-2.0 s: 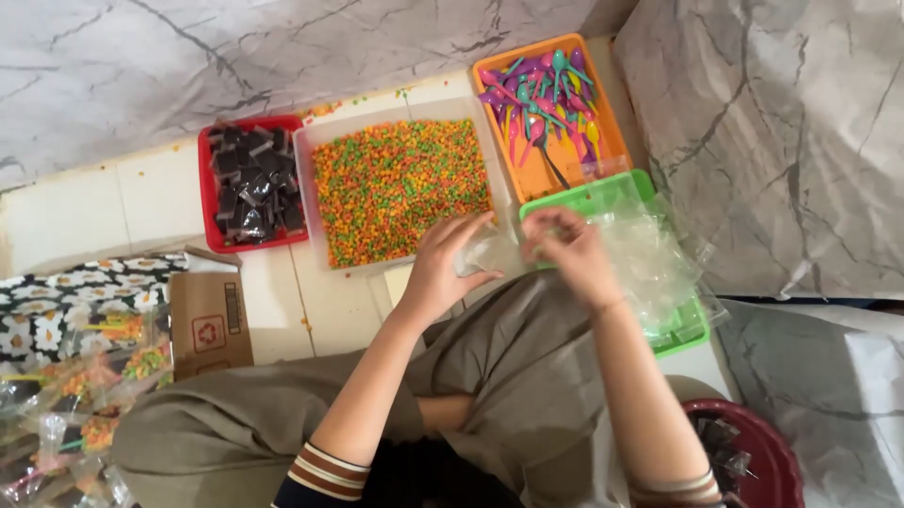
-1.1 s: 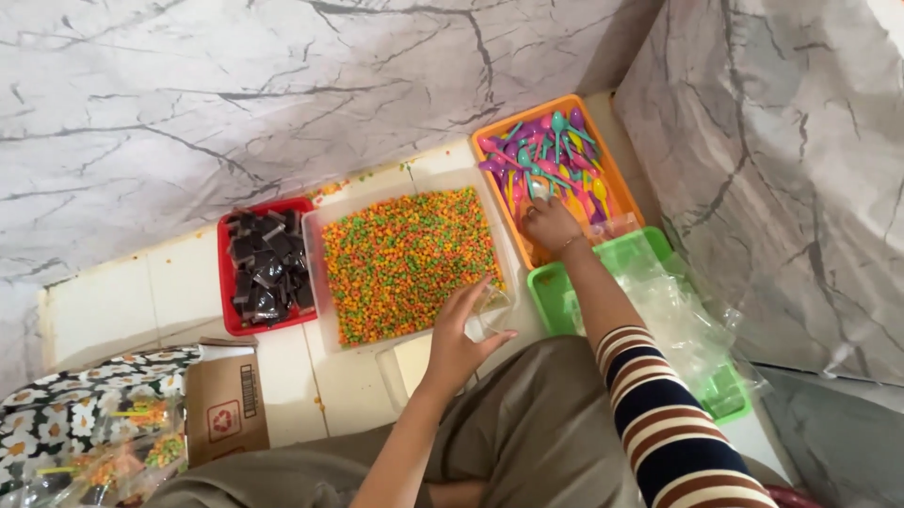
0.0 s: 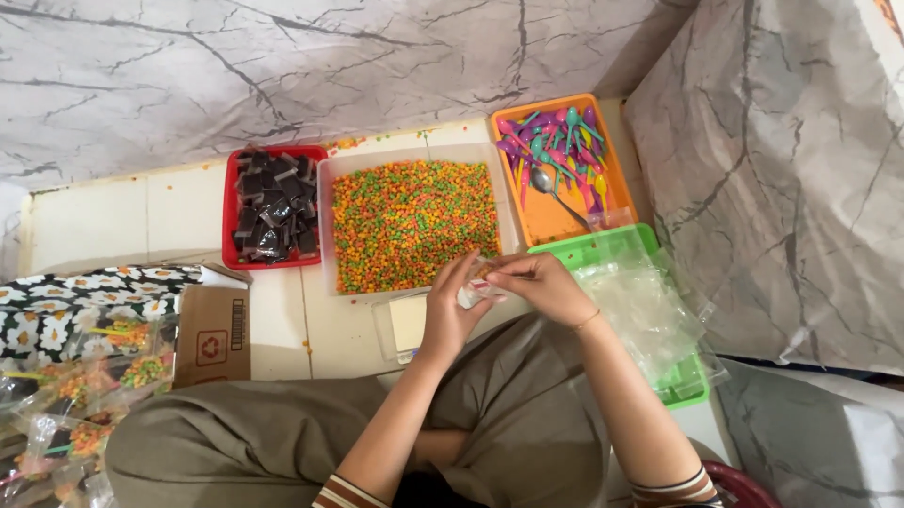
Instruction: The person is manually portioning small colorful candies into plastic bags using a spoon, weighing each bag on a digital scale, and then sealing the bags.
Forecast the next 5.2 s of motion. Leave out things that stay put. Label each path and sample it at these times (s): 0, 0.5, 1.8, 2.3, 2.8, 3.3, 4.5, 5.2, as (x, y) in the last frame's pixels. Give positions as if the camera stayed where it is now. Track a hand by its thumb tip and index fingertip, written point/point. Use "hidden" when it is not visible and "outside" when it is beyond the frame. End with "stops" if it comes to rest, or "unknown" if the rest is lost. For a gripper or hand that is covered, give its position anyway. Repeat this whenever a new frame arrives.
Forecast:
clear plastic bag: (475, 285) (438, 278) (362, 269) (389, 232) (398, 222) (379, 228) (376, 225) (389, 219)
pink plastic spoon: (482, 285) (440, 284) hidden hidden hidden hidden hidden hidden
metal spoon: (557, 196) (556, 194) (472, 225) (471, 188) (418, 200) (469, 215) (463, 200) (447, 179)
left hand: (498, 303)/(478, 249) (467, 297)/(432, 245) (400, 281)/(342, 239) (412, 250)/(374, 208) (423, 234)/(391, 200) (405, 236)/(366, 206) (388, 227)/(366, 215) (410, 234)/(370, 201)
right hand: (490, 282)/(486, 279) (577, 215)/(575, 212) (462, 210)/(461, 221) (503, 164)/(500, 174) (419, 188)/(422, 197) (479, 200)/(472, 211) (463, 193)/(465, 206) (457, 158)/(451, 170)

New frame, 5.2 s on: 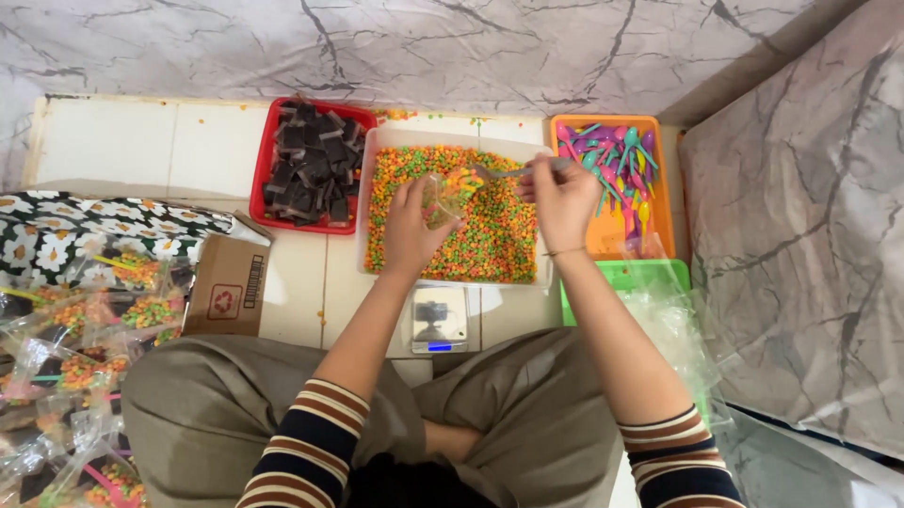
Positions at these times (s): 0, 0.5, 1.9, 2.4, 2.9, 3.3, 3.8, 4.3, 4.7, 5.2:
clear plastic bag: (445, 202) (440, 207) (411, 236) (423, 318) (460, 329) (431, 324) stops
pink plastic spoon: hidden hidden hidden (420, 328) (453, 327) (438, 317) stops
metal spoon: (503, 174) (514, 207) (519, 208) (508, 204) stops
left hand: (463, 222)/(429, 177) (453, 215)/(433, 188) (448, 245)/(402, 220) (442, 323)/(405, 282) (341, 384)/(266, 328) (336, 386)/(314, 340) (342, 390)/(326, 353) stops
right hand: (541, 160)/(530, 169) (537, 202)/(531, 213) (526, 219)/(561, 192) (451, 348)/(448, 346) (499, 331)/(501, 325) (486, 315)/(494, 294) (512, 314)/(518, 292) (525, 307)/(519, 295) (519, 308)/(513, 295) (495, 305)/(513, 289)

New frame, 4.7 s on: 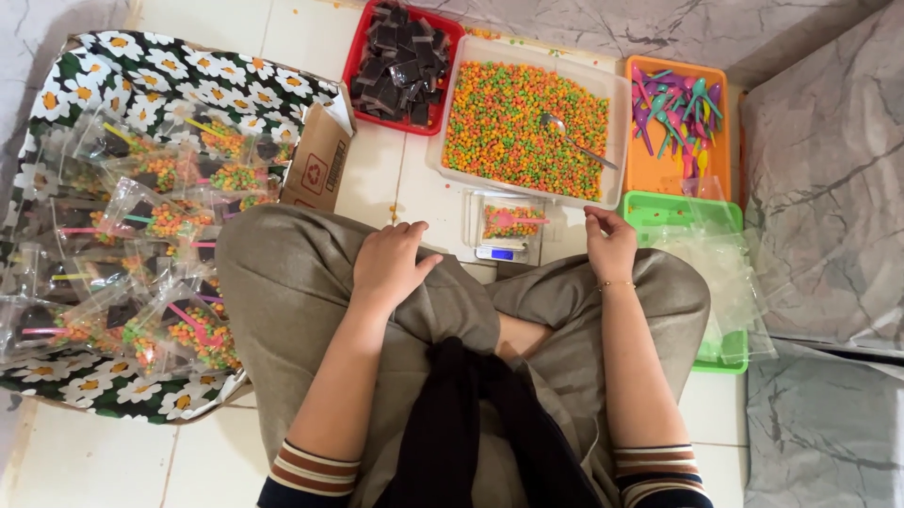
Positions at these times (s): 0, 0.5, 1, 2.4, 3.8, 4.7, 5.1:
clear plastic bag: (511, 222) (511, 222) (507, 214) (341, 120) (557, 310) (574, 336) (572, 331)
pink plastic spoon: (517, 220) (517, 220) (507, 216) hidden hidden (566, 341) (567, 332)
dark chocolate packet: hidden hidden hidden (408, 100) (544, 309) (554, 322) (546, 325)
left hand: (438, 257)/(424, 229) (437, 258)/(424, 230) (451, 249)/(443, 210) (382, 146)/(327, 97) (546, 310)/(557, 282) (560, 329)/(558, 302) (577, 319)/(576, 310)
right hand: (591, 222)/(587, 209) (559, 228)/(575, 217) (525, 221)/(534, 222) (381, 116)/(394, 104) (557, 341)/(562, 328) (596, 354)/(602, 356) (589, 326)/(605, 310)

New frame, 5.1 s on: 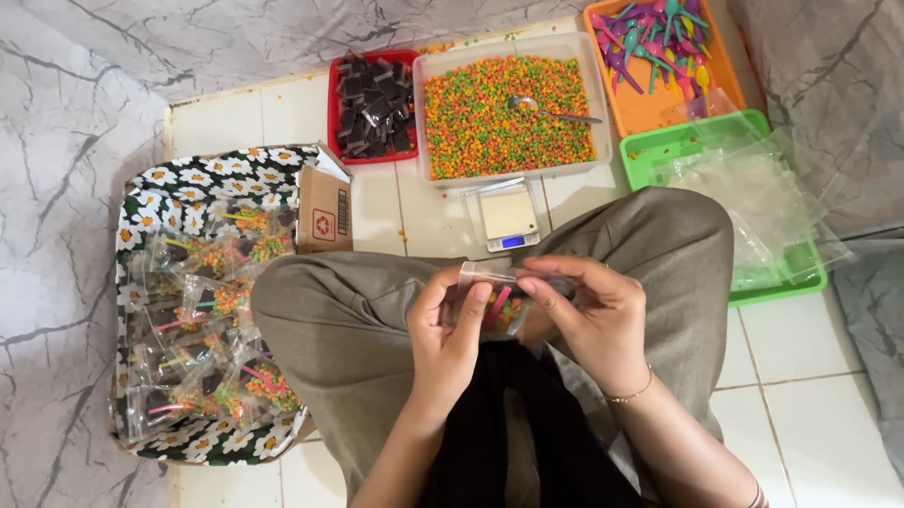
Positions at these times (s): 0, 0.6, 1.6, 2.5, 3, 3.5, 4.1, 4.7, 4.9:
clear plastic bag: (494, 296) (499, 302) (488, 307) (496, 296) (216, 232) (222, 268) (232, 266) (246, 248) (246, 248)
pink plastic spoon: (500, 299) (503, 302) hidden hidden (208, 238) (216, 269) (240, 257) (248, 250) (248, 250)
dark chocolate packet: (470, 298) (470, 306) (452, 305) (466, 294) (209, 204) hidden hidden hidden hidden
left hand: (493, 284)/(493, 276) (507, 287)/(505, 280) (485, 283)/(486, 274) (484, 295)/(482, 274) (238, 241)/(209, 220) (195, 268)/(197, 279) (233, 272)/(225, 272) (341, 175)/(333, 162) (439, 190)/(437, 173)
right hand: (519, 287)/(528, 267) (520, 286)/(522, 281) (519, 290)/(523, 280) (530, 282)/(532, 271) (492, 252)/(490, 198) (580, 247)/(579, 225) (584, 249)/(582, 231) (723, 247)/(722, 230) (798, 218)/(797, 203)

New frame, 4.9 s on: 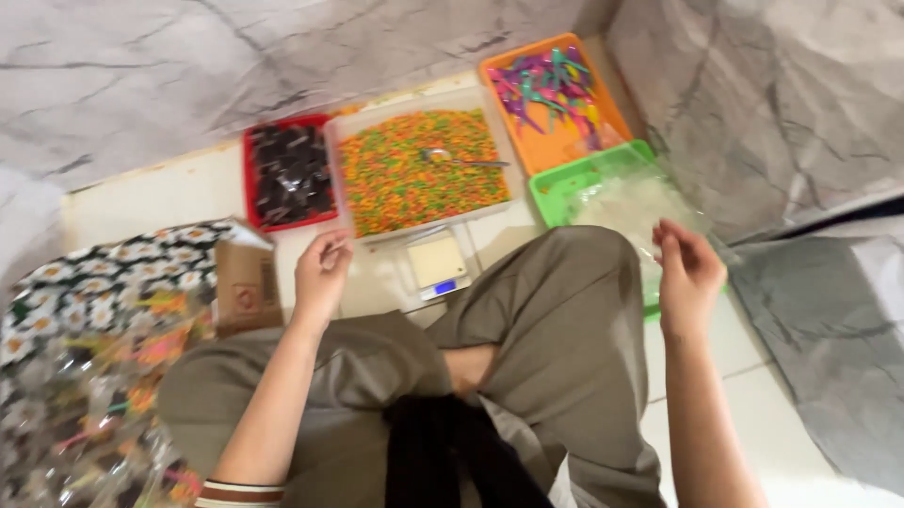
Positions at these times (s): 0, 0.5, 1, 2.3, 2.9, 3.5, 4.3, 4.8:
clear plastic bag: hidden (621, 175) (596, 141) (484, 240) (494, 233) (504, 215) (507, 172) (480, 179)
left hand: (351, 251)/(347, 234) (419, 262)/(421, 252) (439, 261)/(444, 251) (492, 247)/(475, 260) (491, 241)/(479, 242) (526, 247)/(515, 166) (537, 209)/(510, 145) (511, 211)/(472, 149)
right hand: (668, 237)/(665, 224) (590, 186)/(610, 175) (602, 155)/(603, 154) (505, 244)/(499, 237) (507, 235)/(510, 229) (515, 209)/(524, 202) (601, 151)/(602, 151) (603, 120)/(608, 120)

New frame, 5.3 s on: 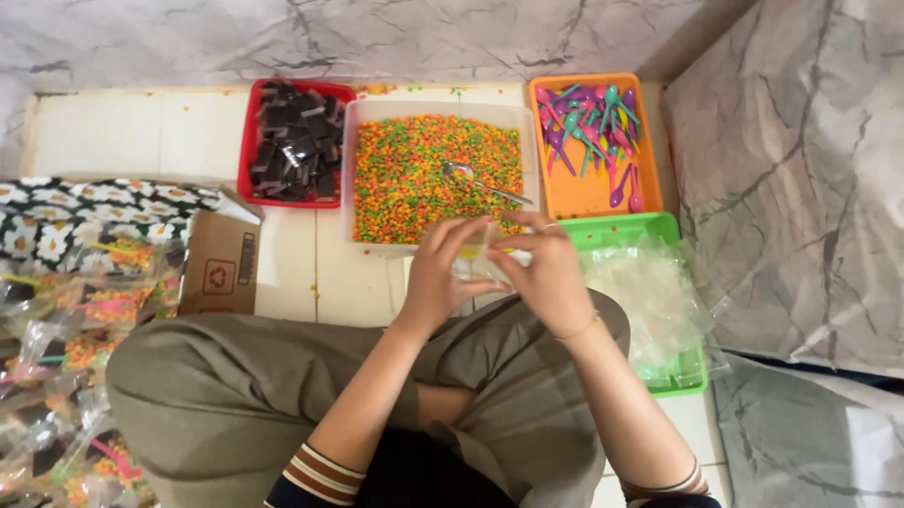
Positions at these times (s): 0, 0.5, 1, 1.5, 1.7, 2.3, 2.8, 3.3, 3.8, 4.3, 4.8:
metal spoon: (483, 185) (477, 189) (484, 191) (470, 176) (466, 177) (430, 150) (467, 154) (474, 167) (423, 169) (465, 199) (467, 164)
clear plastic bag: (477, 257) (398, 242) (353, 229) (336, 213) (343, 209) (394, 179) (382, 186) (379, 191) (402, 186) (375, 193) (384, 187)
yellow plastic spoon: (484, 251) (397, 248) (356, 229) (338, 214) (345, 208) (392, 186) (380, 188) stops
left hand: (505, 291)/(490, 220) (437, 269)/(399, 209) (396, 252)/(344, 199) (385, 230)/(321, 184) (384, 225)/(332, 180) (425, 202)/(378, 151) (405, 206)/(376, 171) (412, 211)/(371, 175) (436, 208)/(392, 161) (396, 198)/(369, 177) (403, 206)/(370, 168)
right hand: (488, 254)/(491, 251) (502, 194)/(500, 185) (504, 205)/(513, 196) (473, 164)/(464, 178) (486, 165)/(477, 170) (449, 132)/(440, 146) (481, 150)/(478, 158) (503, 152)/(496, 158) (430, 153)/(427, 162) (469, 189)/(470, 200) (503, 151)/(496, 155)

